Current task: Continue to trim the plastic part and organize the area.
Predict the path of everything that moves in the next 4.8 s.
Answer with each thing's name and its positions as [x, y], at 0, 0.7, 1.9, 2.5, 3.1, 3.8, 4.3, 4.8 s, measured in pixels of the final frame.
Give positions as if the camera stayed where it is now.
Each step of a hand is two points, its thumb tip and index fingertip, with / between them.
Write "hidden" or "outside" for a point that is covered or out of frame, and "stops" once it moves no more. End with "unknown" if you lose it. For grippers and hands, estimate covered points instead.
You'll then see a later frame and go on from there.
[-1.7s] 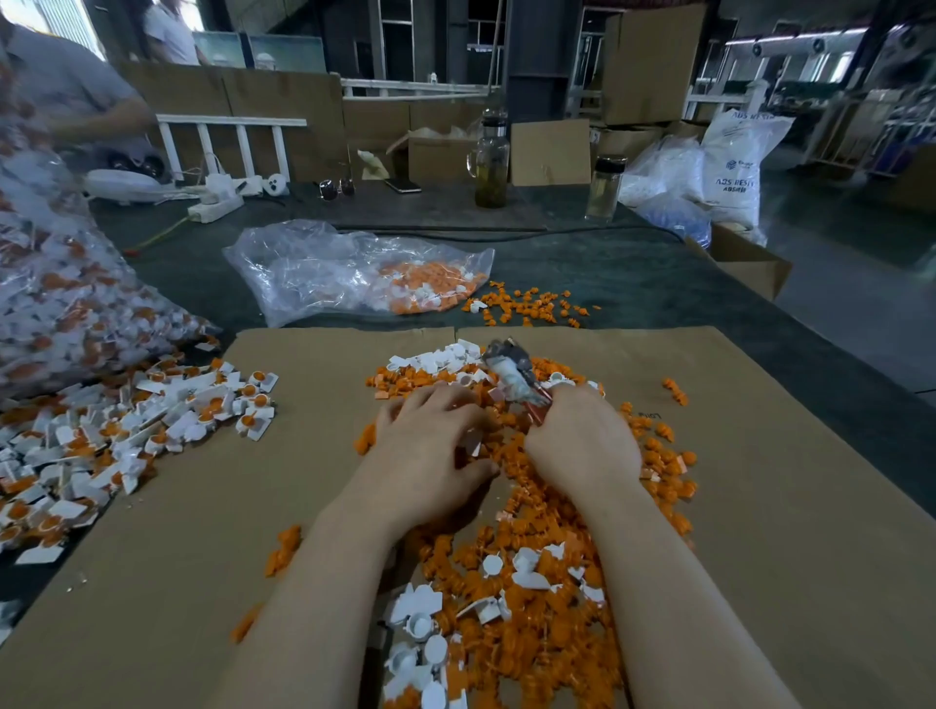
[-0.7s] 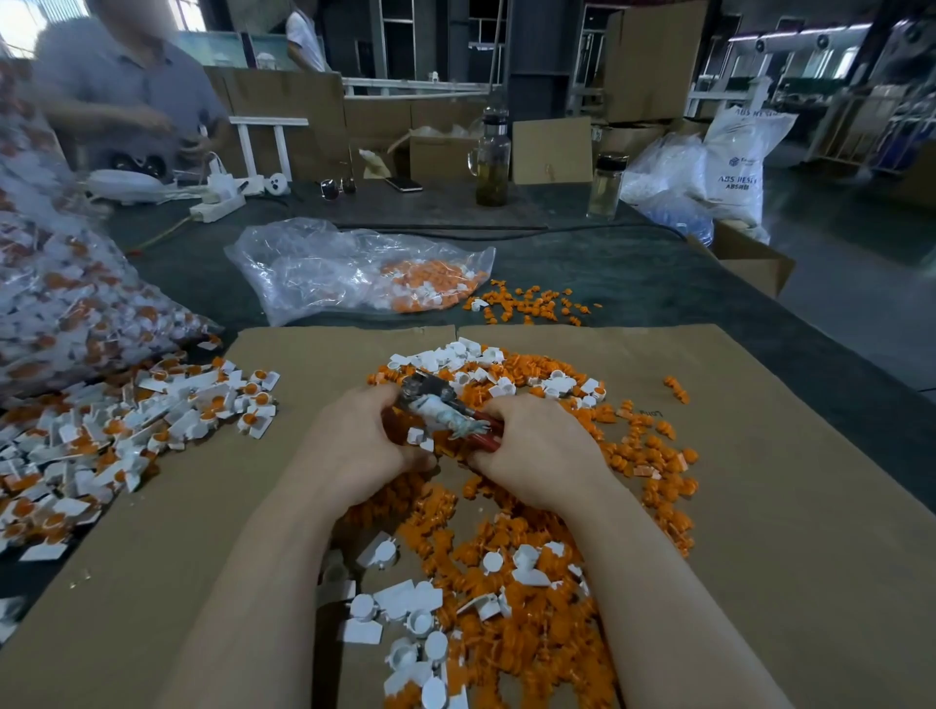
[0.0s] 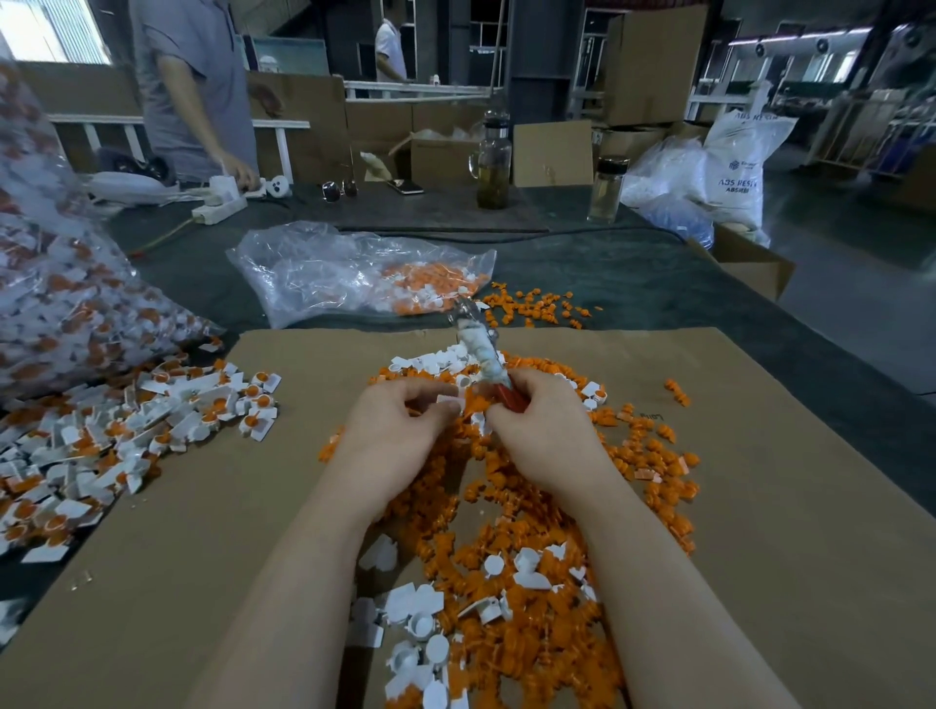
pliers with taped red handles: [483, 351] [498, 332] [501, 324] [493, 327] [489, 374] [477, 383] [504, 355] [499, 384]
small white and orange plastic part: [448, 401] [459, 392] [471, 375] [467, 370] [432, 353] [426, 355] [290, 357] hidden
left hand: [458, 393]/[468, 392] [466, 401]/[462, 398] [472, 383]/[466, 381] [468, 377]/[461, 378] [430, 357]/[429, 357] [423, 360]/[426, 361] [290, 358]/[297, 355] [281, 353]/[277, 351]
right hand: [489, 405]/[477, 396] [467, 392]/[480, 382] [481, 371]/[492, 357] [477, 375]/[481, 360] [490, 439]/[482, 424] [502, 447]/[482, 443] [506, 404]/[502, 411] [524, 414]/[521, 412]

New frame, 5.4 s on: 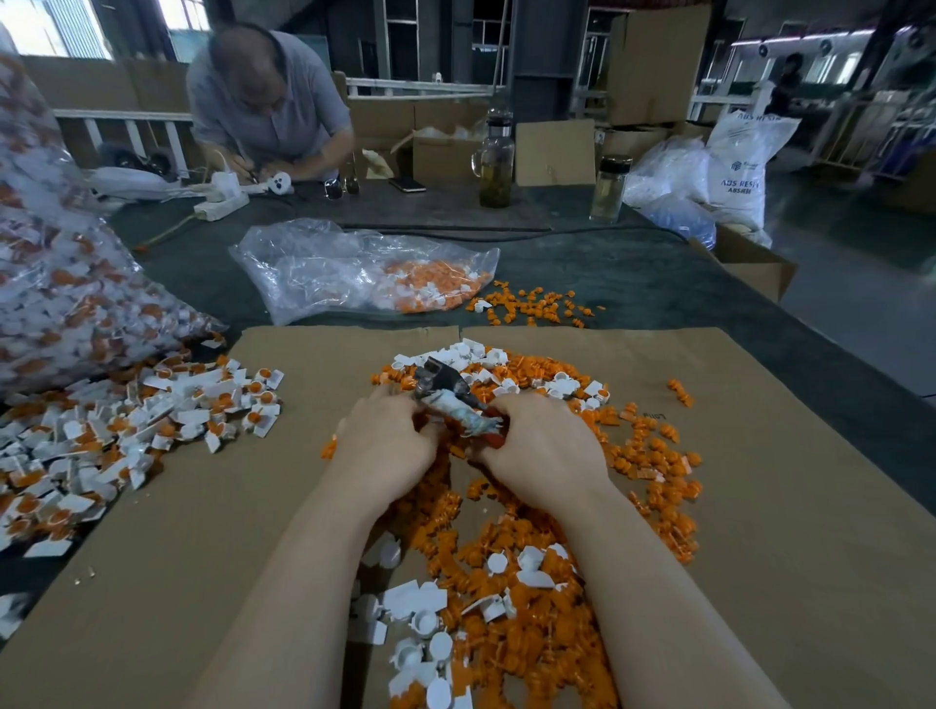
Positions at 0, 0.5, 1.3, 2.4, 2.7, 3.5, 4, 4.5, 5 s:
pliers with taped red handles: [456, 405] [467, 387] [513, 334] [516, 322] [512, 325] [503, 328] [496, 333] [492, 374] [500, 333]
small white and orange plastic part: hidden [427, 425] [444, 372] [479, 363] [482, 364] [481, 369] [468, 367] [436, 352] [462, 373]
left hand: [439, 415]/[439, 415] [447, 424]/[440, 415] [450, 375]/[446, 369] [480, 376]/[473, 369] [483, 376]/[476, 371] [485, 374]/[475, 367] [467, 368]/[463, 376] [433, 356]/[433, 355] [461, 374]/[457, 381]
right hand: [468, 437]/[482, 423] [487, 420]/[493, 404] [495, 372]/[499, 375] [494, 370]/[505, 359] [494, 374]/[505, 362] [490, 380]/[499, 365] [485, 382]/[482, 369] [487, 436]/[485, 420] [480, 379]/[486, 369]

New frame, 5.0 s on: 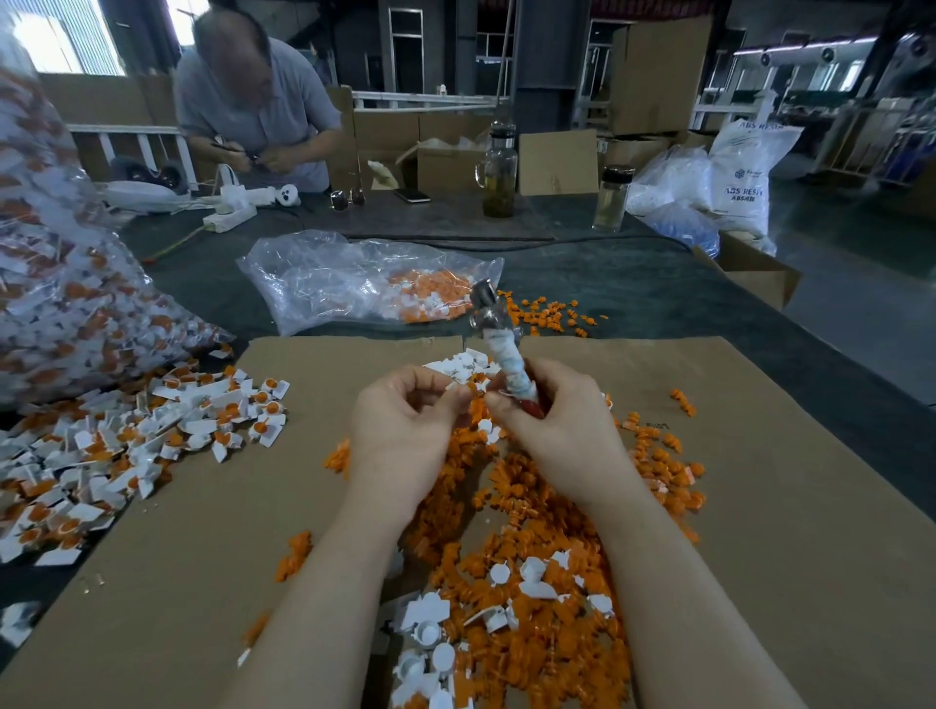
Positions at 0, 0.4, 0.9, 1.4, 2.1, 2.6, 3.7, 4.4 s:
pliers with taped red handles: [502, 345] [486, 355] [493, 387] [485, 397] [519, 376] [492, 397] [490, 375] [506, 345]
small white and orange plastic part: [465, 384] [472, 384] [433, 364] [435, 364] [263, 384] hidden hidden hidden
left hand: [464, 385]/[459, 392] [469, 388]/[467, 397] [431, 366]/[432, 365] [431, 370]/[436, 368] [260, 381]/[264, 376] [316, 359]/[312, 353] [437, 394]/[455, 387] [461, 404]/[460, 394]
right hand: [482, 391]/[489, 380] [483, 399]/[486, 379] [487, 441]/[488, 428] [493, 450]/[477, 447] [511, 407]/[525, 420] [502, 428]/[515, 430] [490, 415]/[495, 402] [489, 389]/[489, 390]

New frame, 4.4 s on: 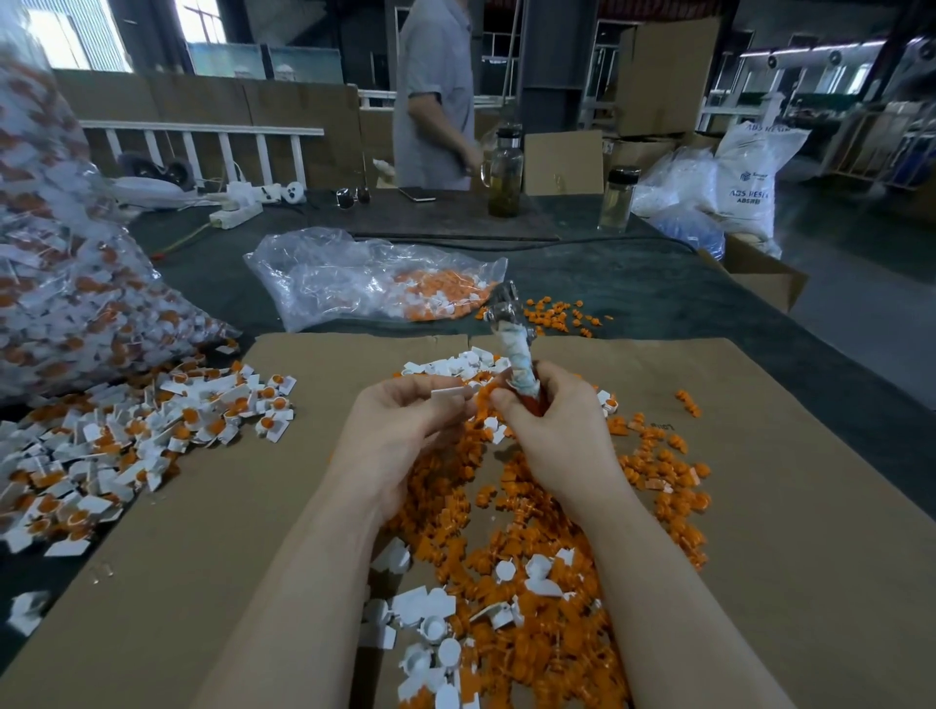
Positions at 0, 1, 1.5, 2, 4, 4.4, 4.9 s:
pliers with taped red handles: [513, 342] [523, 338] [519, 338] [511, 347] [469, 409] [438, 446] [433, 453]
small white and orange plastic part: [450, 392] [485, 385] [487, 376] [470, 377] hidden hidden hidden
left hand: [467, 401]/[467, 390] [486, 385]/[484, 386] [490, 382]/[480, 382] [467, 376]/[461, 380] [344, 381]/[343, 366] [378, 436]/[387, 439] [373, 420]/[386, 417]
right hand: [495, 386]/[496, 387] [493, 376]/[507, 373] [496, 383]/[505, 364] [492, 403]/[490, 394] [482, 442]/[483, 436] [457, 472]/[455, 452] [446, 479]/[450, 458]

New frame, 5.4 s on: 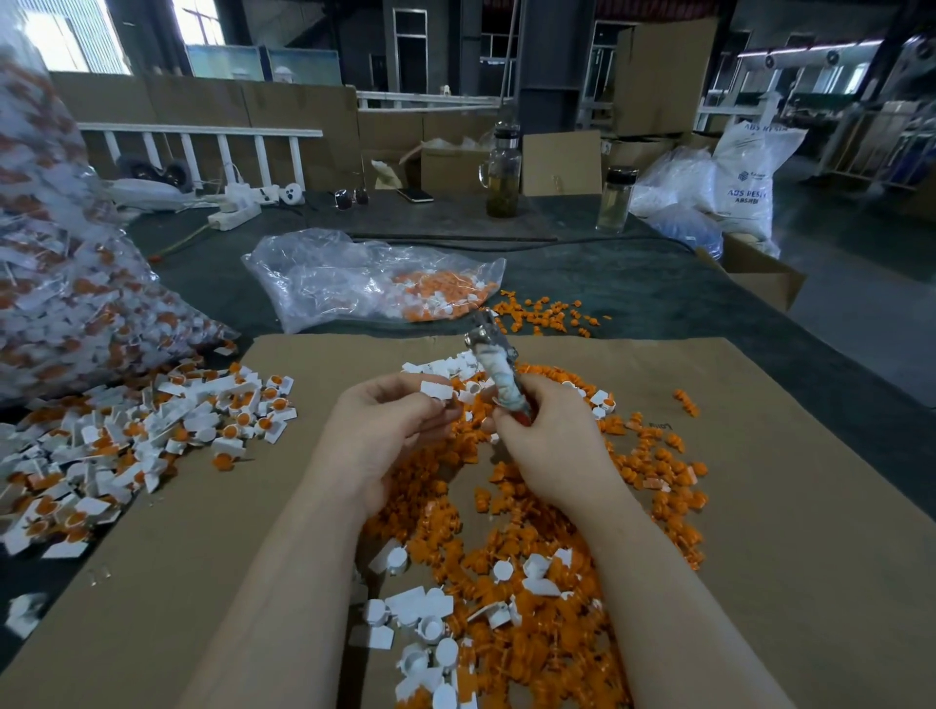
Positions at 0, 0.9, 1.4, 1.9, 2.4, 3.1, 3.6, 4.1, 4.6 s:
pliers with taped red handles: [497, 365] [522, 343] [518, 345] [520, 347] [505, 349] [490, 391] [486, 396] [523, 383] [533, 382]
small white and orange plastic part: [436, 390] [471, 392] [479, 390] [482, 380] [479, 380] [437, 361] [434, 363] [286, 386] hidden
left hand: [438, 409]/[452, 391] [476, 401]/[473, 399] [483, 396]/[476, 394] [487, 383]/[480, 380] [482, 381]/[474, 382] [441, 366]/[442, 364] [440, 367]/[442, 365] [286, 388]/[295, 378] [338, 356]/[333, 344]
right hand: [495, 408]/[487, 404] [497, 379]/[500, 384] [493, 383]/[500, 372] [492, 385]/[506, 384] [491, 392]/[492, 383] [479, 442]/[483, 431] [492, 444]/[488, 443] [514, 413]/[524, 417] [536, 417]/[544, 412]

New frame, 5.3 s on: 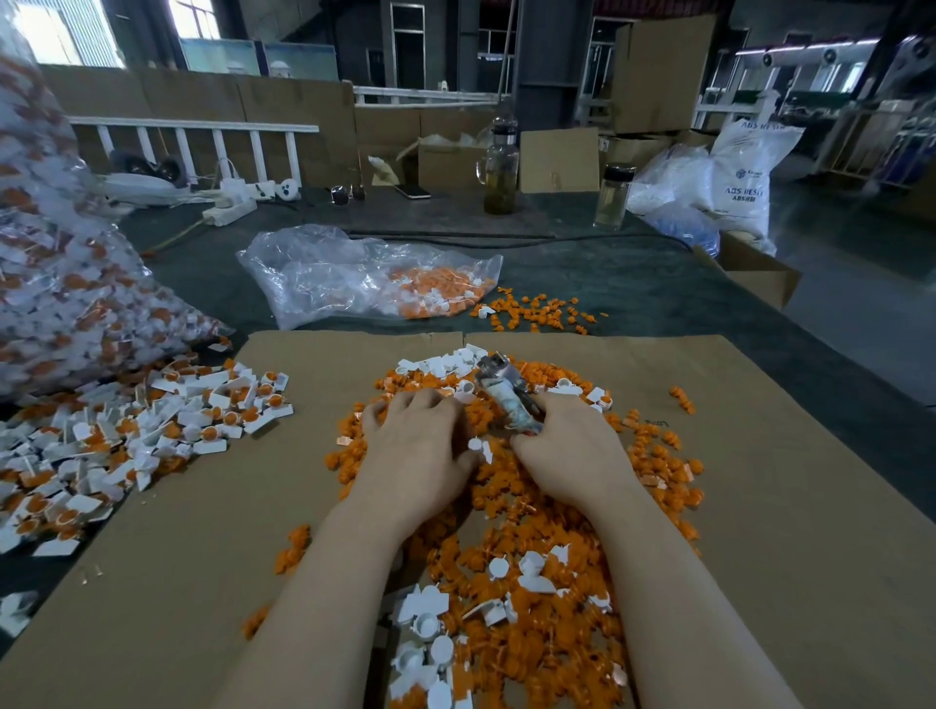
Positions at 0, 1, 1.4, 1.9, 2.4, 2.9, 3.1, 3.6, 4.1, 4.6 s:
pliers with taped red handles: [506, 395] [478, 418] [513, 370] [524, 347] [526, 342] [521, 344] [519, 344] [509, 348] [504, 355] [496, 387]
small white and orange plastic part: hidden [428, 367] [430, 383] [457, 378] [473, 374] [482, 372] [481, 374] [481, 376] [469, 375] [440, 359]
left hand: [481, 439]/[469, 416] [428, 362]/[428, 371] [430, 380]/[429, 371] [471, 386]/[460, 384] [476, 382]/[469, 378] [485, 380]/[479, 369] [487, 378]/[484, 372] [486, 380]/[481, 374] [469, 375]/[460, 377] [444, 365]/[441, 360]
right hand: [514, 429]/[521, 430] [491, 445]/[498, 428] [507, 405]/[513, 400] [488, 383]/[497, 375] [495, 371]/[509, 370] [493, 371]/[508, 376] [491, 376]/[508, 380] [489, 385]/[499, 375] [483, 394]/[489, 385] [478, 438]/[480, 419]

